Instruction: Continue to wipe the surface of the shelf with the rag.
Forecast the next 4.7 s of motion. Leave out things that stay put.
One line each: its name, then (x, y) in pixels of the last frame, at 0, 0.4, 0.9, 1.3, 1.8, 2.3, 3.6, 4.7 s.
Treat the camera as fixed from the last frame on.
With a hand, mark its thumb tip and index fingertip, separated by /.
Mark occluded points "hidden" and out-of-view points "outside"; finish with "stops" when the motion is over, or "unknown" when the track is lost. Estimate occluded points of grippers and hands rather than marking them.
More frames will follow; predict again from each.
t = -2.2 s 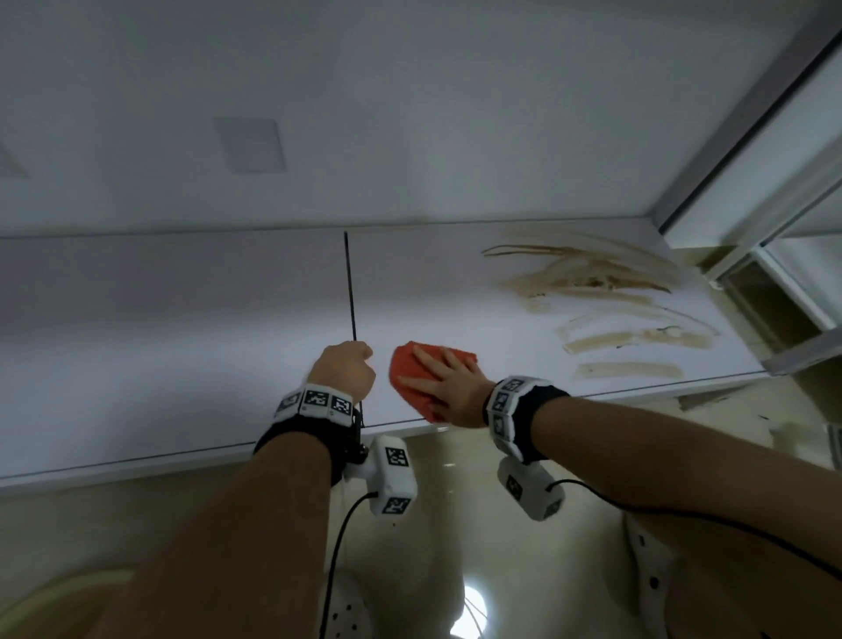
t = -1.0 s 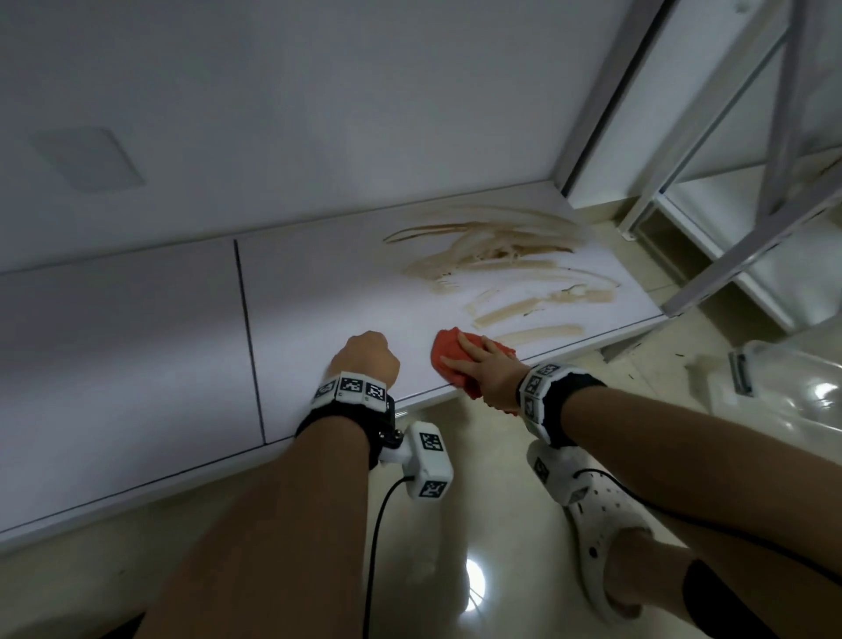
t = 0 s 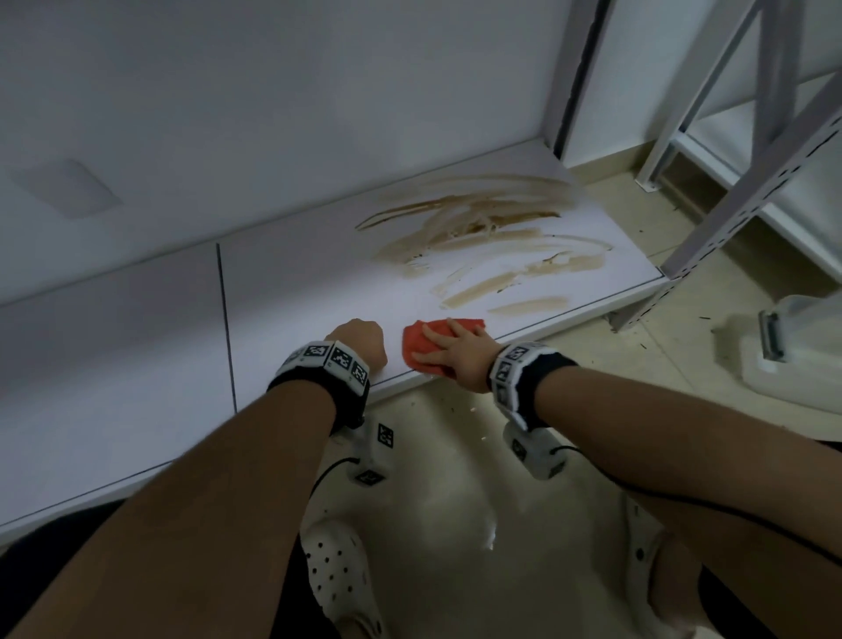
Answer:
red rag: (435, 343) (468, 312) (430, 320) (452, 334) (481, 307) (440, 301) (466, 310) (480, 322)
left hand: (369, 351)/(368, 365) (376, 353)/(375, 359) (380, 345)/(374, 354) (372, 343)/(373, 344) (368, 341)/(374, 347) (367, 345)/(371, 344) (391, 341)/(405, 343) (398, 336)/(404, 335)
right hand: (450, 373)/(411, 354) (476, 343)/(442, 316) (443, 355)/(404, 332) (465, 364)/(426, 345) (488, 341)/(455, 310) (452, 341)/(414, 312) (475, 344)/(441, 317) (491, 350)/(455, 328)

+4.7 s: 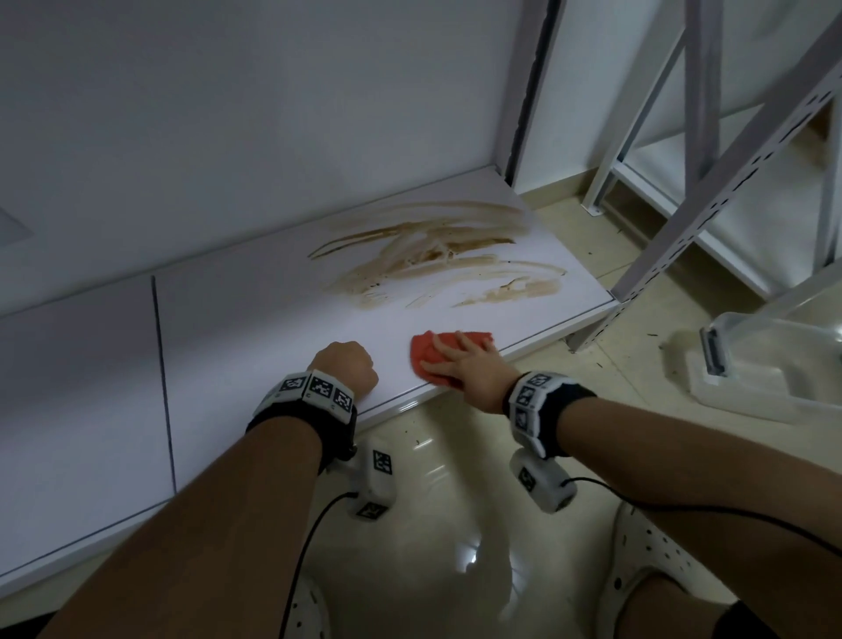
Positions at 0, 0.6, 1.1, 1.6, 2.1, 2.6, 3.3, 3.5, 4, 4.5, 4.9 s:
red rag: (443, 353) (473, 338) (497, 306) (444, 317) (438, 341) (494, 321) (507, 315) (455, 329) (514, 319) (551, 295) (495, 308)
left hand: (359, 371)/(366, 369) (360, 371)/(364, 376) (363, 370)/(366, 375) (364, 368)/(368, 371) (365, 368)/(366, 372) (360, 370)/(361, 379) (377, 347)/(379, 356) (396, 346)/(398, 348) (409, 349)/(404, 357) (407, 351)/(401, 350) (410, 351)/(404, 340)
right hand: (456, 382)/(418, 360) (481, 367)/(446, 340) (506, 339)/(470, 306) (453, 353)/(420, 321) (451, 372)/(413, 345) (508, 354)/(468, 320) (519, 349)/(479, 314) (467, 359)/(430, 331) (520, 348)/(486, 316) (556, 326)/(524, 291) (507, 341)/(471, 308)

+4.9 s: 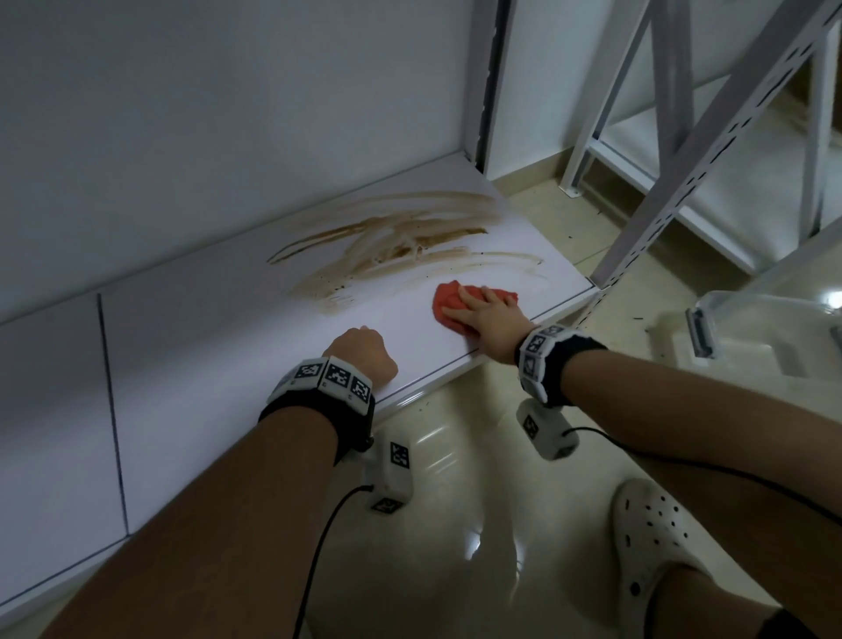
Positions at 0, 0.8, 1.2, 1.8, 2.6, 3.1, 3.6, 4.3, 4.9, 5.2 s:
red rag: (466, 304) (500, 276) (486, 308) (521, 284) (446, 293) (496, 287) (484, 290) (433, 299) (355, 305) (351, 340)
left hand: (376, 358)/(371, 345) (377, 356)/(373, 363) (382, 355)/(378, 359) (387, 346)/(382, 354) (383, 350)/(372, 358) (382, 349)/(367, 358) (371, 355)/(368, 361) (251, 380)/(248, 381) (253, 384)/(249, 362) (251, 384)/(247, 360)
right hand: (481, 338)/(441, 305) (497, 311)/(474, 276) (492, 337)/(462, 303) (512, 318)/(493, 281) (449, 325)/(422, 294) (499, 324)/(466, 287) (489, 328)/(453, 293) (435, 339)/(407, 303) (369, 340)/(329, 310) (359, 373)/(324, 352)

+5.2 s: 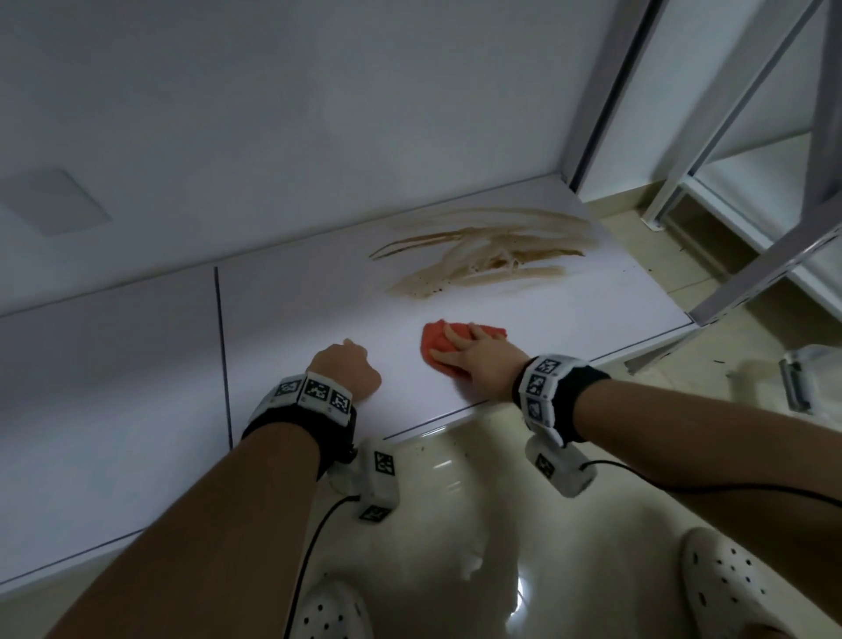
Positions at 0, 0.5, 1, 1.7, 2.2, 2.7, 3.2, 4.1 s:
red rag: (455, 344) (475, 305) (402, 315) (407, 317) (417, 336) (503, 309) (482, 298) (543, 298)
left hand: (359, 371)/(351, 349) (353, 364)/(352, 361) (353, 366)/(350, 363) (354, 369)/(353, 367) (355, 363)/(356, 364) (355, 366)/(356, 370) (360, 368)/(358, 372) (369, 360)/(366, 367)
right hand: (460, 377)/(426, 351) (484, 337)/(449, 305) (413, 346)/(376, 322) (418, 348)/(382, 327) (434, 363)/(394, 345) (505, 342)/(476, 308) (483, 328)/(456, 298) (539, 328)/(516, 293)

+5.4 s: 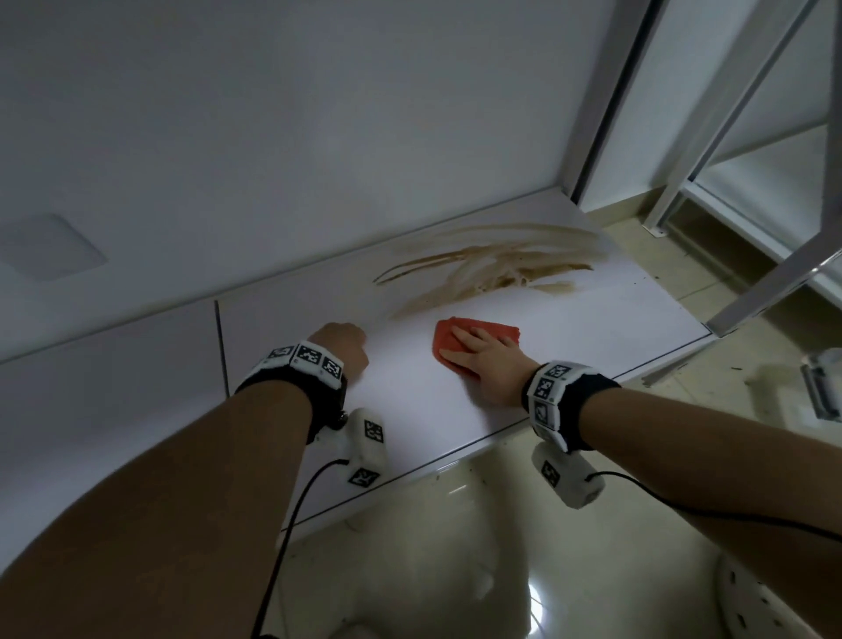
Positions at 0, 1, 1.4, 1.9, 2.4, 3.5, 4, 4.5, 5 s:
red rag: (470, 343) (387, 350) (424, 318) (407, 308) (388, 330) (443, 325) (455, 296) (410, 312) (405, 335)
left hand: (352, 359)/(352, 347) (330, 352)/(337, 324) (327, 357)/(329, 323) (331, 355)/(337, 328) (335, 353)/(338, 337) (336, 355)/(337, 351) (339, 350)/(339, 338) stops
right hand: (473, 378)/(437, 349) (390, 385)/(354, 366) (420, 349)/(392, 327) (403, 338)/(373, 318) (393, 357)/(354, 345) (438, 351)/(407, 336) (441, 318)/(419, 302) (404, 340)/(377, 325) (409, 369)/(372, 355)

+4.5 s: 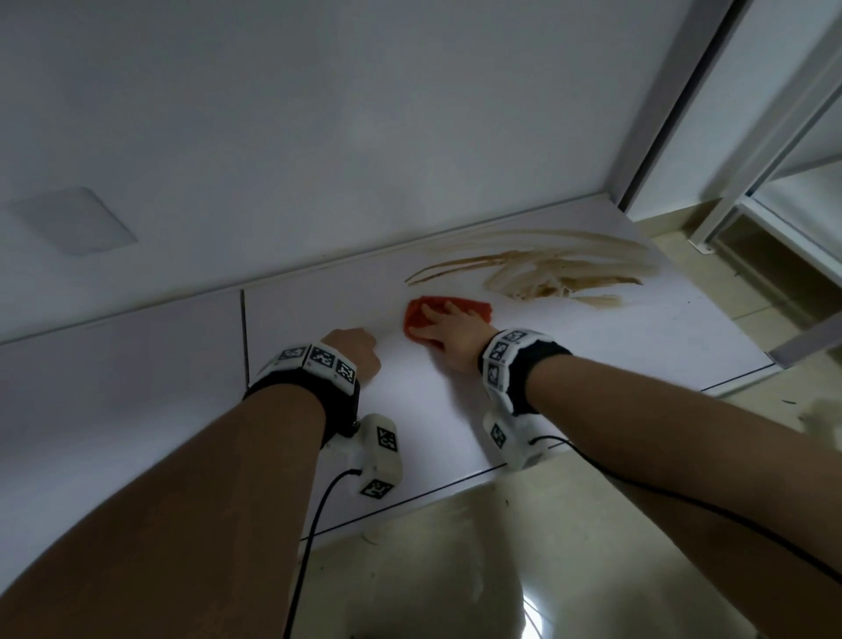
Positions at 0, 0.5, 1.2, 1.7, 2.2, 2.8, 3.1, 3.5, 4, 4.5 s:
red rag: (443, 318) (437, 342) (358, 328) (337, 280) (321, 355) (332, 514) (237, 569) outside outside outside
left hand: (364, 355)/(366, 342) (363, 354)/(364, 344) (267, 367)/(275, 347) (232, 380)/(243, 361) (238, 382)/(241, 370) (105, 447)/(153, 365) outside/(10, 399) outside unknown
right hand: (436, 347)/(407, 328) (440, 379)/(401, 360) (354, 362)/(321, 343) (333, 312)/(311, 287) (327, 392)/(287, 376) (274, 518)/(261, 493) (293, 534)/(212, 560) unknown

